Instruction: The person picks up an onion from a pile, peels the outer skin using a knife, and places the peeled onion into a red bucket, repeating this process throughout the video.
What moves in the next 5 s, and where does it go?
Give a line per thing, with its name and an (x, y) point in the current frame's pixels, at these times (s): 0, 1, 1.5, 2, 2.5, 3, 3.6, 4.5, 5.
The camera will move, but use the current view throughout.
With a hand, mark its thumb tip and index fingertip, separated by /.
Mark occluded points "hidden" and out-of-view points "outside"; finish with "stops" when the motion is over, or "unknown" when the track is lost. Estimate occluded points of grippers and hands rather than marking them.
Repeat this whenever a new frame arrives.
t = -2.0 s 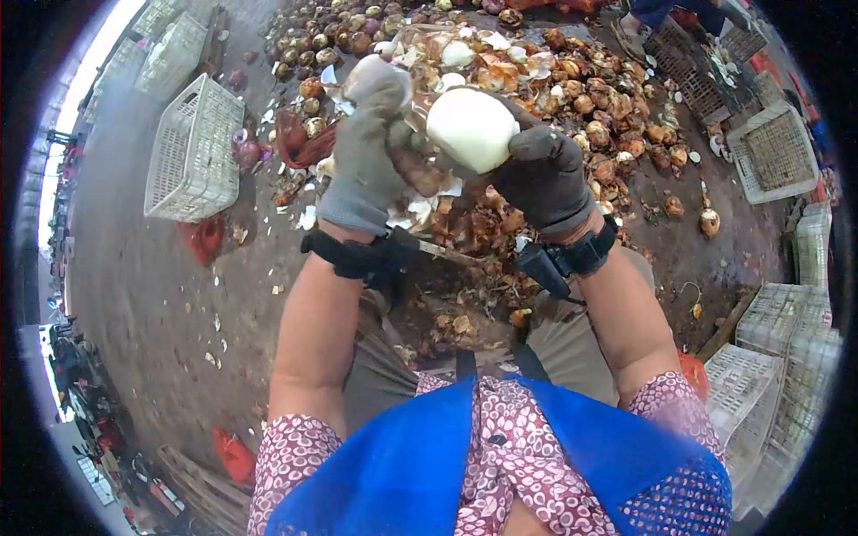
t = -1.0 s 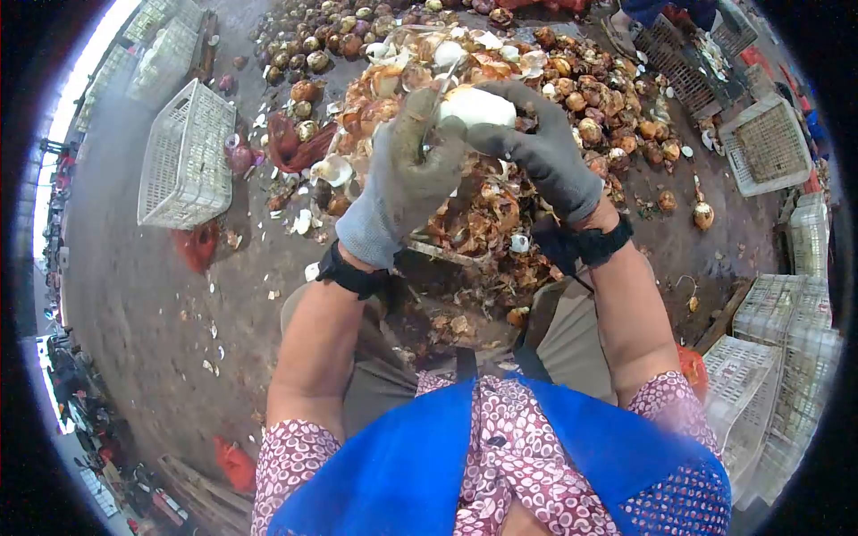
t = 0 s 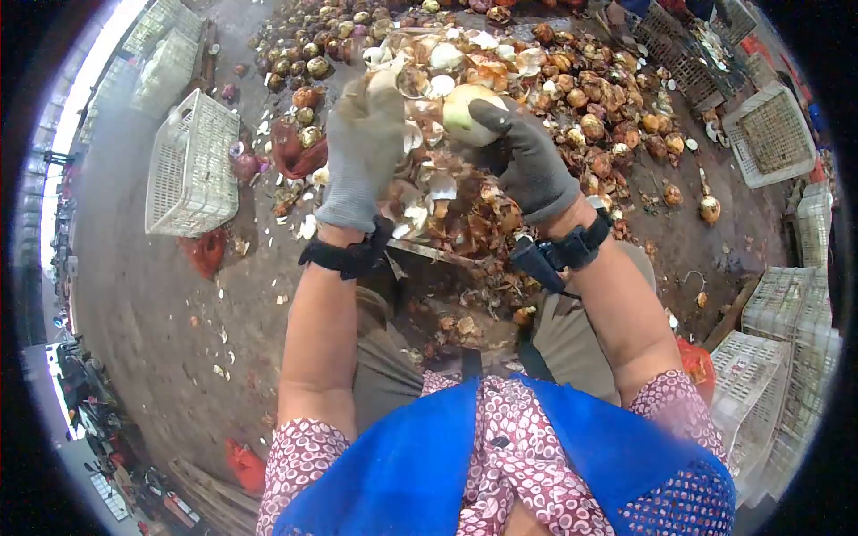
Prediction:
small paring knife: (397, 72) (394, 97) (451, 141) (426, 168) (479, 194) (471, 190) (488, 181) (418, 85) (485, 146)
peeled white onion: (473, 115) (479, 115) (478, 134) (723, 392) hidden hidden hidden hidden hidden
oval onion: hidden hidden hidden hidden hidden (592, 125) (587, 132) (500, 131) (516, 114)
left hand: (422, 113)/(414, 102) (395, 113)/(354, 85) (470, 158)/(445, 151) (440, 171)/(423, 153) (463, 201)/(465, 167) (469, 193)/(467, 152) (481, 176)/(480, 147) (450, 105)/(443, 102) (469, 167)/(458, 146)
right hand: (482, 109)/(460, 100) (484, 130)/(468, 83) (475, 158)/(499, 88) (721, 399)/(728, 372) (661, 210)/(656, 187) (606, 138)/(612, 132) (581, 132)/(586, 128) (534, 131)/(510, 107) (530, 126)/(512, 84)

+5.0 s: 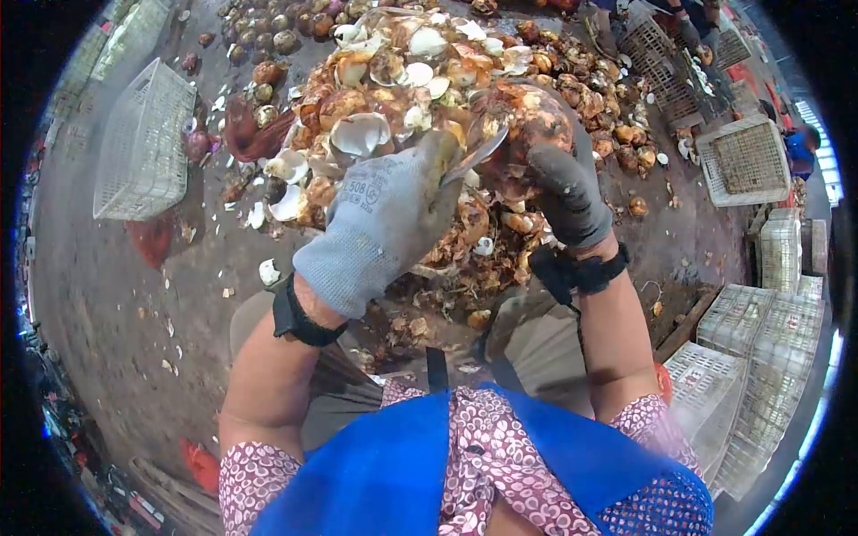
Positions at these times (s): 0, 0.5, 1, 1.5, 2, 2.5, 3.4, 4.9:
small paring knife: (472, 158) (468, 159) (472, 155) (461, 143) (454, 181) (453, 142) (387, 103) (324, 159)
oval onion: (523, 131) (527, 149) (512, 172) (514, 153) (506, 216) (510, 156) (501, 168) (496, 123)
left hand: (451, 181)/(440, 154) (449, 193)/(440, 173) (411, 167)/(427, 127) (432, 158)/(430, 131) (414, 165)/(435, 128) (440, 158)/(429, 133) (466, 176)/(470, 145) (319, 93)/(336, 81)
right hand: (535, 147)/(516, 90) (501, 169)/(524, 90) (549, 148)/(515, 106) (539, 159)/(539, 78) (553, 189)/(499, 162) (502, 149)/(524, 90) (542, 142)/(487, 129) (541, 133)/(493, 104)

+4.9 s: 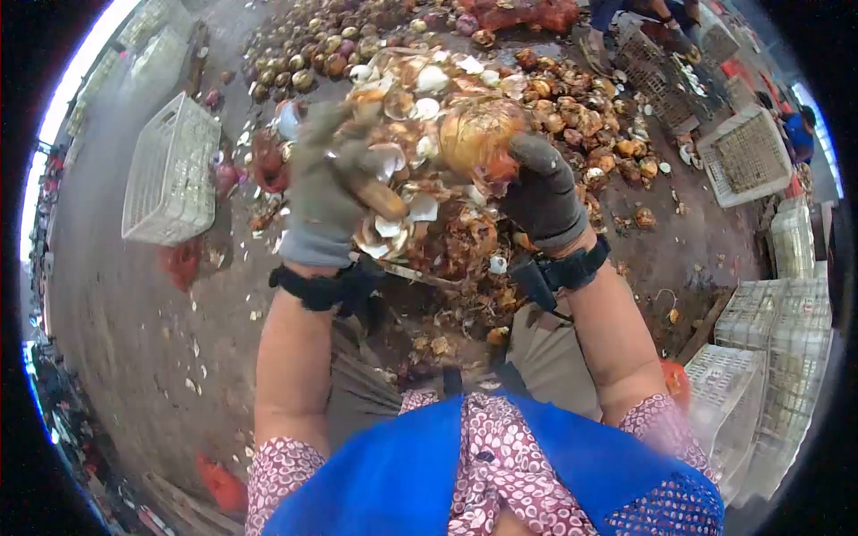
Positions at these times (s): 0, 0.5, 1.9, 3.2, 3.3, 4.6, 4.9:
small paring knife: (351, 177) (474, 164) (414, 164) (350, 148) (368, 132) (429, 178) (454, 172)
oval onion: (481, 139) (498, 144) (452, 191) (448, 194) (439, 195) (496, 157) (482, 168)
left hand: (346, 124)/(358, 115) (437, 181)/(441, 134) (413, 186)/(414, 143) (377, 172)/(375, 156) (389, 176)/(388, 152) (418, 221)/(413, 190) (428, 201)/(418, 171)
right hand: (521, 144)/(482, 126) (506, 160)/(499, 132) (484, 188)/(441, 163) (478, 141)/(423, 158) (464, 138)/(411, 161) (502, 161)/(475, 135) (479, 169)/(466, 150)

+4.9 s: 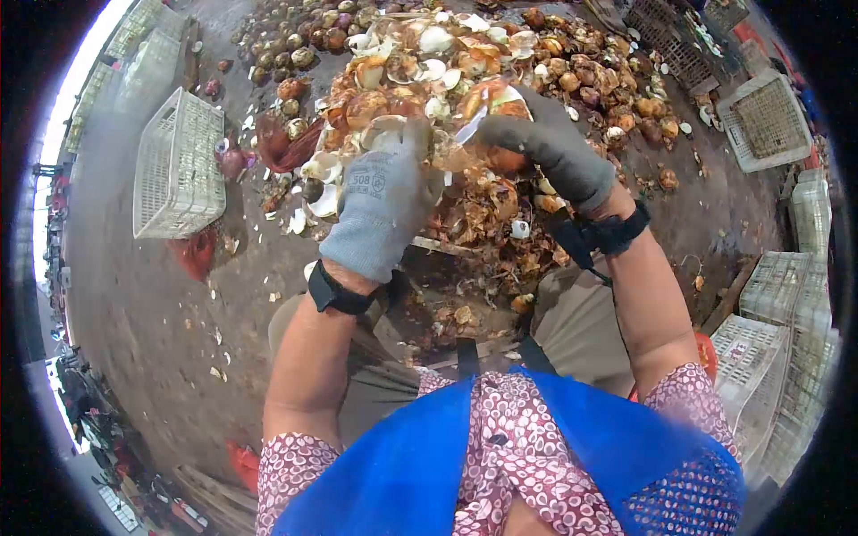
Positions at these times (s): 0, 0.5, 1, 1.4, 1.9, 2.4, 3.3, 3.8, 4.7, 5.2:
small paring knife: (465, 131) (459, 140) (445, 156) (401, 128) (430, 99) (391, 73) (457, 106) (381, 82) (450, 94) (399, 64)
oval onion: (496, 123) (509, 121) (485, 128) (480, 141) (475, 121) (476, 114) (479, 137) (500, 99) (486, 93) (510, 86)
left hand: (440, 165)/(426, 133) (439, 175)/(432, 143) (434, 174)/(422, 148) (442, 161)/(445, 142) (444, 109)/(440, 104) (402, 94)/(369, 68) (443, 141)/(443, 110) (404, 128)/(390, 92) (480, 111)/(469, 95) (418, 91)/(391, 69)
right hand: (492, 123)/(476, 106) (493, 135)/(486, 101) (471, 137)/(470, 107) (473, 156)/(477, 102) (463, 147)/(457, 93) (490, 110)/(473, 88) (460, 159)/(463, 115) (542, 88)/(483, 57) (478, 76)/(484, 66) (557, 45)/(486, 56)

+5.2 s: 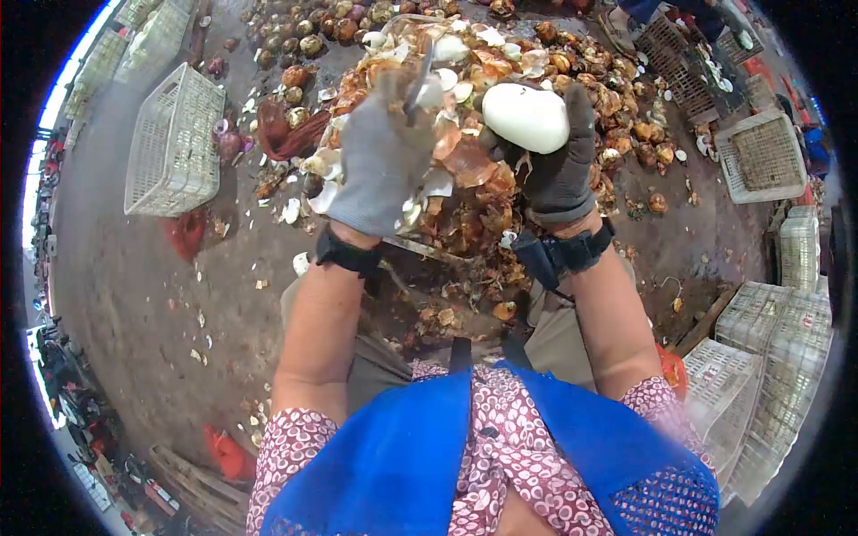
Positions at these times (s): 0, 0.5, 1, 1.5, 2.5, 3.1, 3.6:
small paring knife: (420, 78) (450, 94) (481, 104) (448, 88) (441, 117) (429, 129) hidden
oval onion: (526, 118) (491, 121) (505, 134) (495, 128) (483, 131) (506, 138) (399, 141)
left hand: (435, 108)/(411, 82) (483, 136)/(475, 110) (489, 148)/(480, 114) (457, 124)/(446, 93) (484, 140)/(468, 114) (470, 148)/(441, 104) (350, 106)/(429, 103)
right hand: (577, 88)/(506, 84) (538, 88)/(489, 96) (495, 108)/(494, 105) (528, 97)/(486, 95) (504, 91)/(497, 88) (544, 95)/(513, 81) (524, 81)/(517, 30)

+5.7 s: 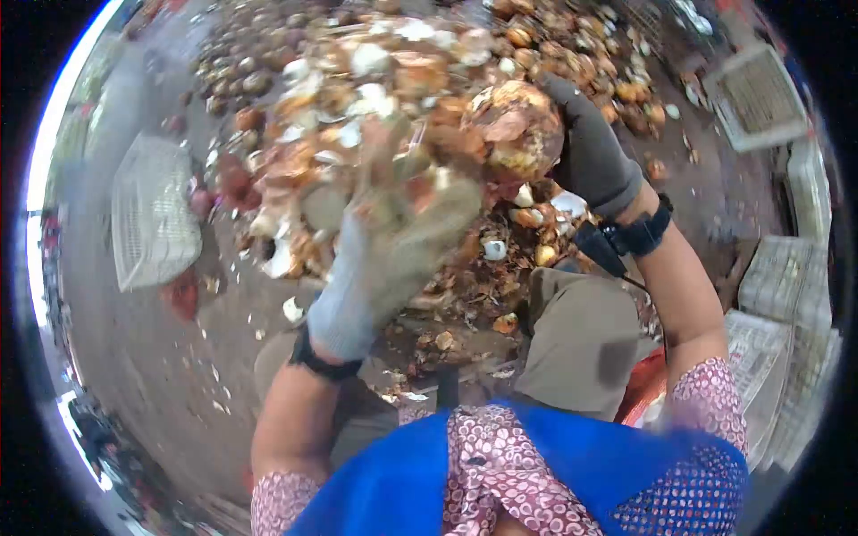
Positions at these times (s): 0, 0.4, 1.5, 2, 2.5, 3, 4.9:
small paring knife: (413, 145) (259, 189) (320, 225) (256, 240) (406, 211) (401, 205) (388, 218)
large round brown onion: (512, 131) (368, 195) (413, 184) (471, 156) (478, 148) (465, 157) (443, 219)
left hand: (430, 171)/(434, 145) (314, 222)/(302, 171) (364, 232)/(328, 201) (203, 198)/(236, 161) (390, 246)/(372, 213) (390, 250)/(374, 227) (378, 227)/(361, 182)
right hand: (541, 86)/(500, 96) (376, 218)/(371, 143) (436, 230)/(423, 128) (498, 171)/(470, 112) (488, 169)/(486, 145) (441, 196)/(469, 73) (475, 207)/(434, 165)

